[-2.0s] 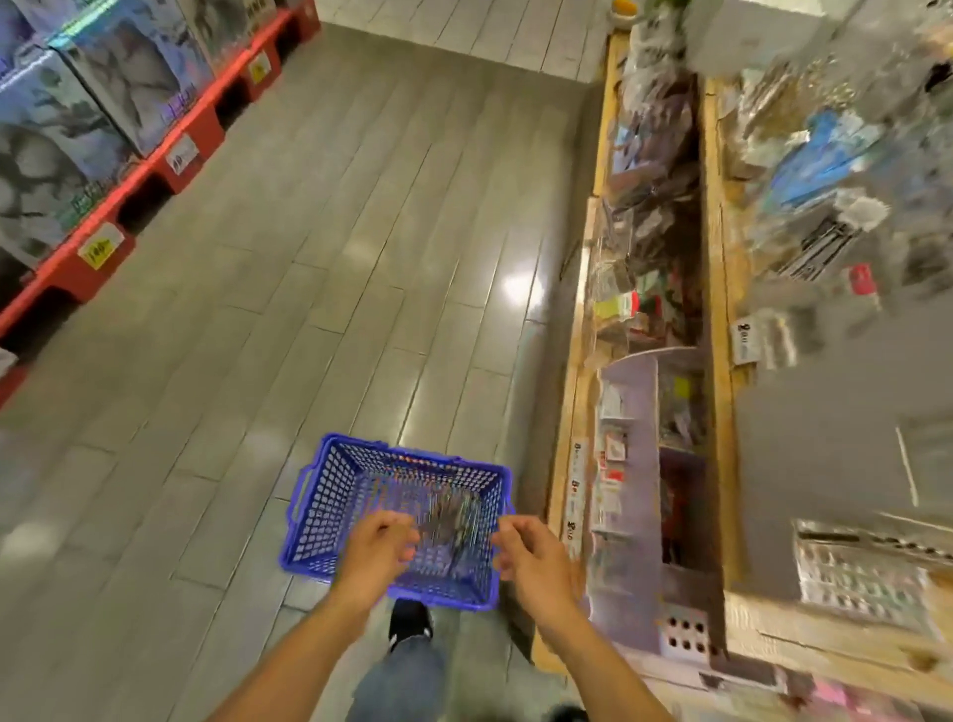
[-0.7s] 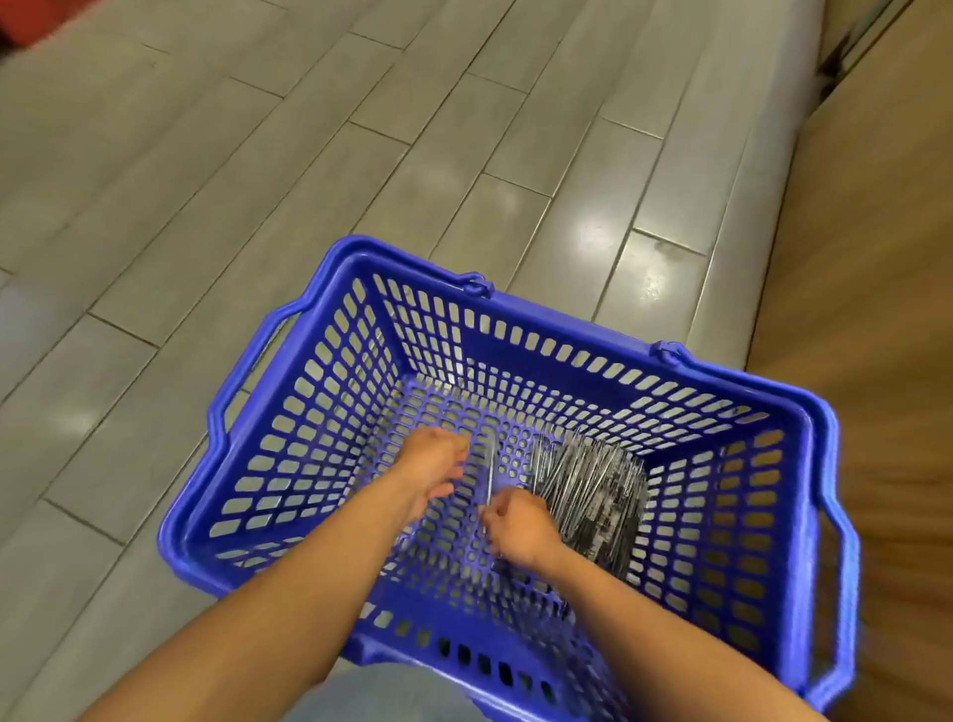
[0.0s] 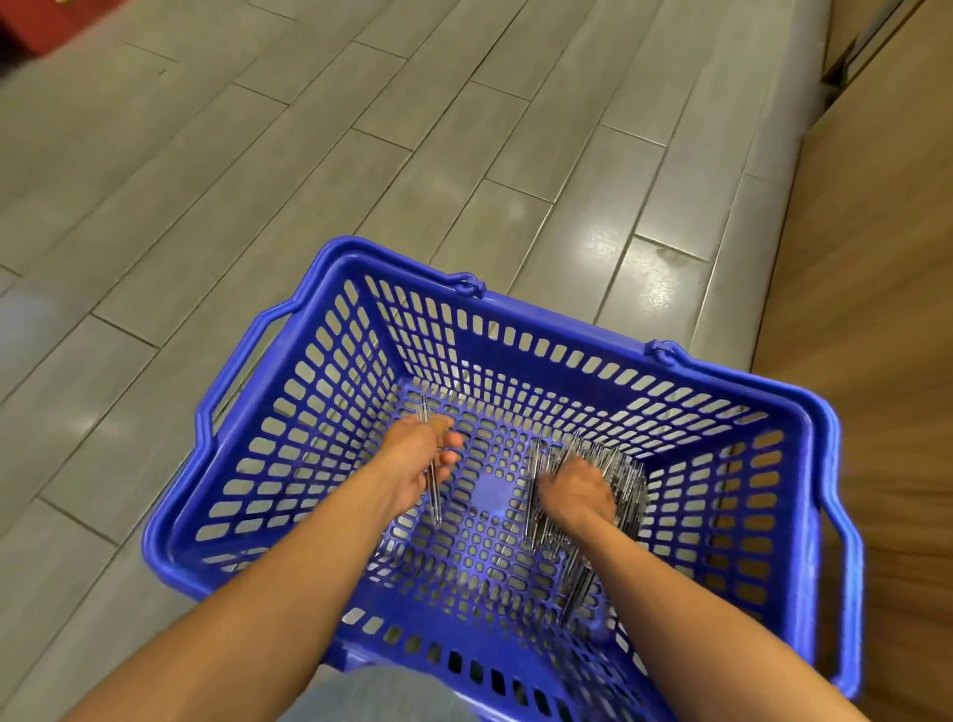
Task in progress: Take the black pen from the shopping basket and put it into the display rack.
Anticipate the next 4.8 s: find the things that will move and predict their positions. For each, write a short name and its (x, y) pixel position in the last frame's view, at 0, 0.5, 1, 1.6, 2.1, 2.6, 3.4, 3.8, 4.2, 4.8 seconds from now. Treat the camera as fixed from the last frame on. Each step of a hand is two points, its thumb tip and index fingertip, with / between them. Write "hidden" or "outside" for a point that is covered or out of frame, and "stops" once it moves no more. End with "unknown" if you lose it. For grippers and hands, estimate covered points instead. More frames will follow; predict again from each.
bunch of black pens: (432, 462) (432, 461) (426, 468) (427, 476) (424, 483) (432, 481) stops
left hand: (443, 425)/(452, 425) (454, 421)/(453, 424) (443, 424)/(448, 421) (457, 420)/(459, 430) (447, 435)/(450, 441) (460, 433)/(462, 441) (461, 438)/(465, 443) (469, 441)/(463, 442) (474, 435)/(458, 442) (453, 449)/(455, 445)
right hand: (547, 470)/(561, 487) (506, 477)/(506, 488) (512, 477)/(520, 489) (483, 473)/(486, 479) (522, 484)/(532, 488) (535, 504)/(540, 501) (542, 494)/(546, 481) (516, 479)/(532, 466) (436, 470)/(442, 458) (545, 514)/(550, 467)

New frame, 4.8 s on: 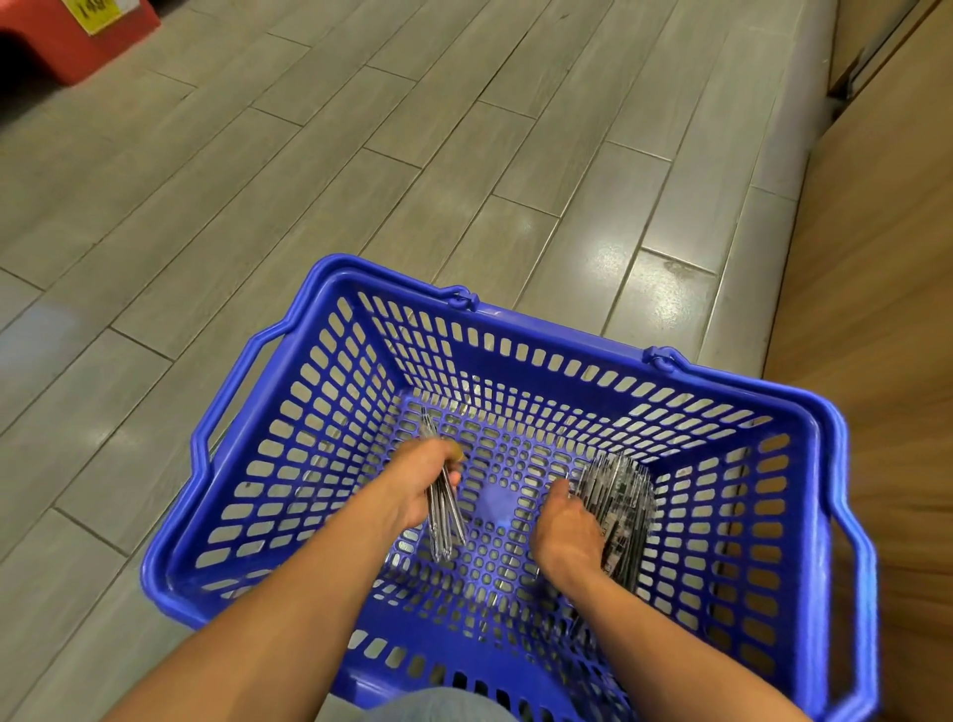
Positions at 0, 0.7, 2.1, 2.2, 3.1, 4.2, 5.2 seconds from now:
bunch of black pens: (441, 494) (441, 487) (446, 488) (449, 487) (445, 482) (456, 477) (459, 473)
left hand: (460, 461)/(461, 457) (470, 456)/(471, 459) (474, 454)/(468, 455) (477, 453)/(469, 452) (468, 458)/(469, 458) (481, 456)/(483, 459) (491, 451)/(476, 448)
right hand: (553, 528)/(557, 480) (562, 481)/(565, 473) (568, 498)/(577, 489) (567, 494)/(578, 487) (540, 487)/(551, 477) (553, 487)/(569, 479) (485, 456)/(487, 452)

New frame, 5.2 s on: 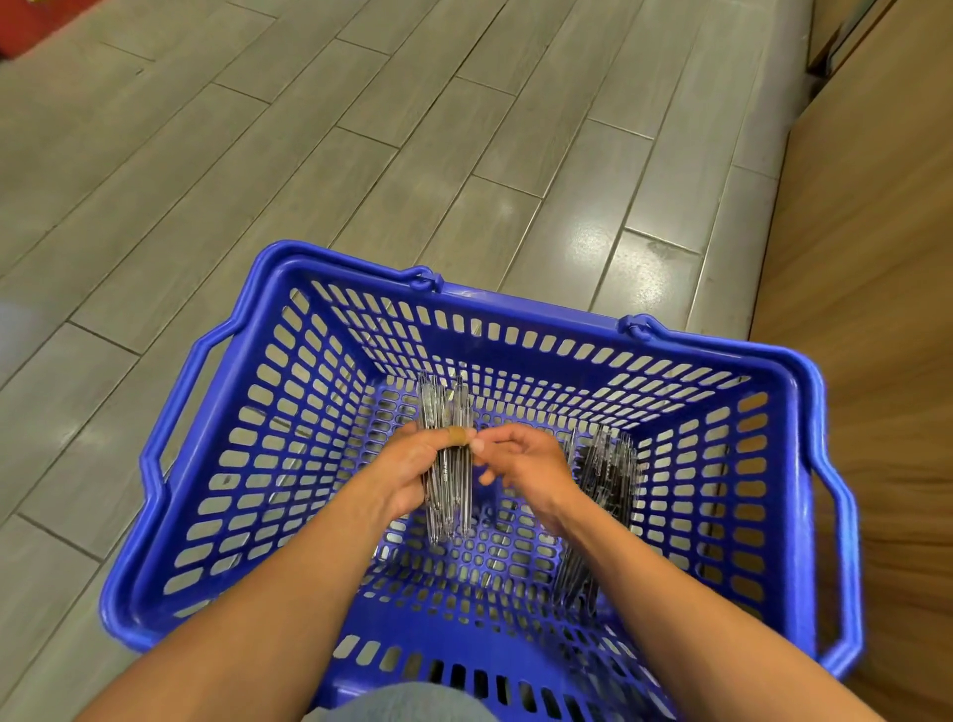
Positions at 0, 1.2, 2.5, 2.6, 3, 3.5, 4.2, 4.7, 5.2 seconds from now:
bunch of black pens: (447, 462) (455, 452) (437, 476) (433, 473) (466, 433) hidden hidden hidden hidden
black pen: hidden hidden (579, 492) (587, 516) outside hidden hidden hidden hidden
left hand: (479, 438)/(463, 436) (492, 424)/(492, 430) (469, 457)/(464, 456) (467, 461)/(467, 461) (586, 388)/(585, 401) unknown
right hand: (472, 444)/(475, 440) (471, 428)/(481, 426) (582, 448)/(573, 455) (592, 459)/(582, 474) outside unknown

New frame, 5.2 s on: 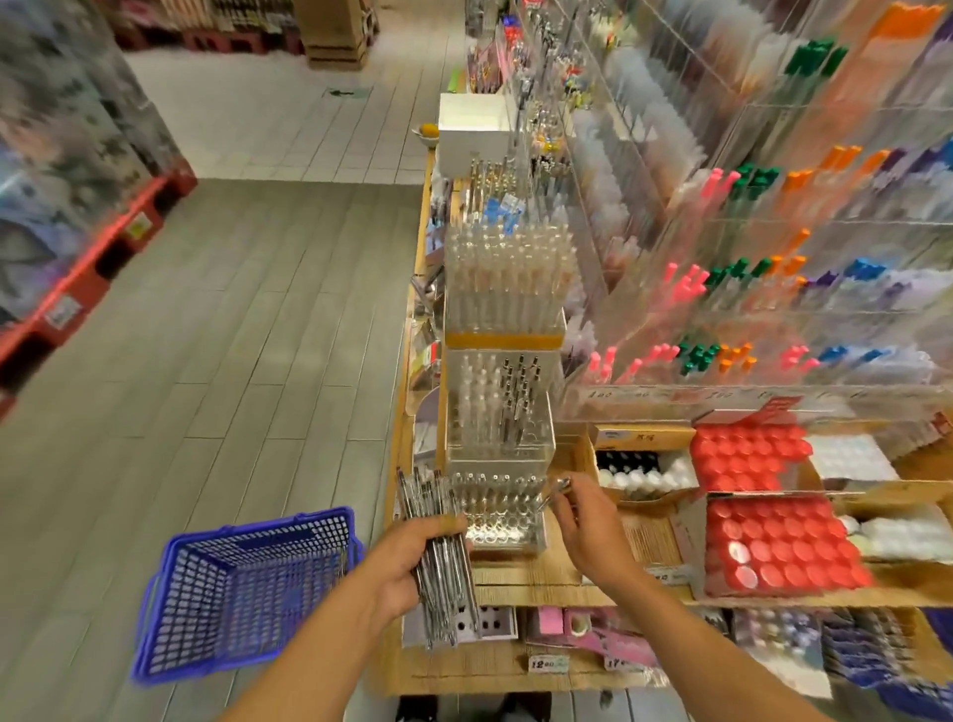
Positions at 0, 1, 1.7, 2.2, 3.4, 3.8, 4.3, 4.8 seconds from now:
bunch of black pens: (438, 558) (463, 556) (479, 571) (466, 573) (467, 576) (473, 572) (455, 565) (450, 564)
black pen: (548, 496) (540, 518) hidden hidden hidden hidden hidden hidden
black pen: hidden hidden (504, 567) (536, 491) (520, 498) hidden hidden hidden
black pen: hidden hidden hidden hidden hidden (496, 554) (533, 493) (521, 495)
left hand: (470, 534)/(469, 537) (495, 533)/(491, 535) (524, 556)/(476, 534) (502, 565)/(484, 555) (503, 569)/(486, 560) (511, 574)/(498, 555) (493, 553)/(482, 547) (483, 552)/(475, 545)
right hand: (555, 492)/(552, 500) (542, 525)/(549, 521) (503, 530)/(507, 532) (552, 469)/(554, 472) (513, 494)/(513, 489) (488, 524)/(500, 517) (546, 454)/(543, 455) (524, 485)/(516, 476)

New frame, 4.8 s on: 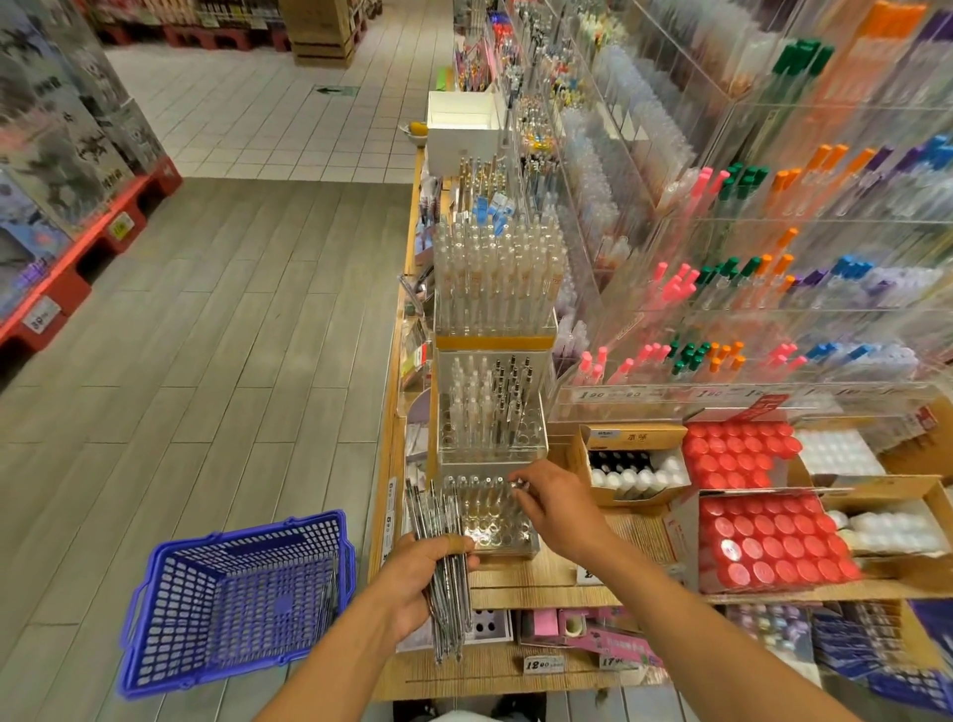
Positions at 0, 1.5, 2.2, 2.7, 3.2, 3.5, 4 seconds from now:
bunch of black pens: (442, 569) (439, 570) (420, 574) (429, 563) (439, 560) (429, 562) (419, 570)
black pen: hidden (514, 504) (507, 499) (495, 500) hidden hidden hidden
black pen: hidden hidden hidden hidden (463, 538) (464, 546) (491, 486)
left hand: (476, 556)/(468, 549) (478, 554)/(478, 552) (449, 550)/(458, 555) (458, 547)/(461, 550) (468, 537)/(477, 542) (465, 542)/(474, 546) (448, 553)/(456, 552)
right hand: (516, 487)/(509, 478) (533, 459)/(529, 449) (508, 489)/(505, 478) (499, 488)/(493, 486) (474, 501)/(465, 492) (478, 488)/(482, 487) (496, 464)/(497, 464)

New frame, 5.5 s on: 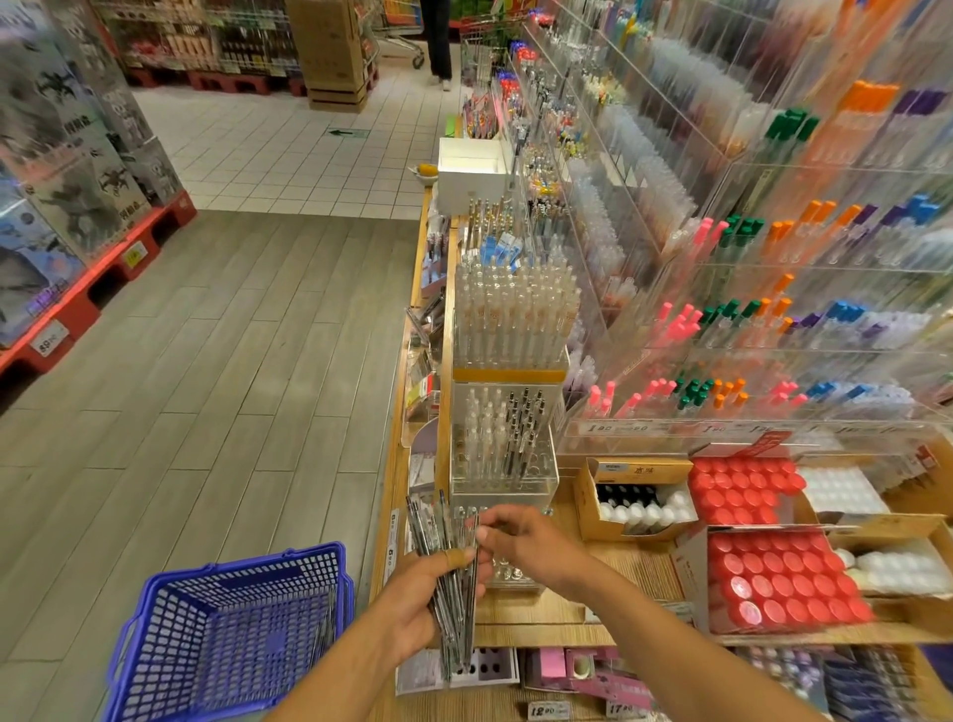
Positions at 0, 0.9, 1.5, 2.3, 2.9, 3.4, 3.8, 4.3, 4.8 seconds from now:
bunch of black pens: (448, 584) (426, 593) (430, 593) (442, 591) (411, 604) (416, 603) (420, 597) (437, 602) (421, 595)
black pen: (474, 573) (492, 520) (479, 529) hidden hidden hidden hidden hidden hidden
black pen: hidden hidden hidden (458, 561) (479, 524) (473, 524) (468, 532) hidden hidden
black pen: hidden hidden hidden hidden hidden hidden hidden (456, 573) (471, 530)
left hand: (479, 563)/(488, 565) (458, 564)/(463, 562) (464, 575)/(467, 566) (474, 570)/(473, 558) (436, 574)/(442, 580) (436, 579)/(440, 574) (445, 573)/(448, 560) (469, 583)/(468, 568) (444, 570)/(445, 568)
right hand: (475, 531)/(472, 536) (494, 515)/(488, 506) (485, 517)/(479, 516) (452, 528)/(452, 533) (487, 489)/(485, 489) (479, 504)/(480, 507) (484, 527)/(470, 524) (449, 518)/(451, 524) (484, 477)/(492, 479)

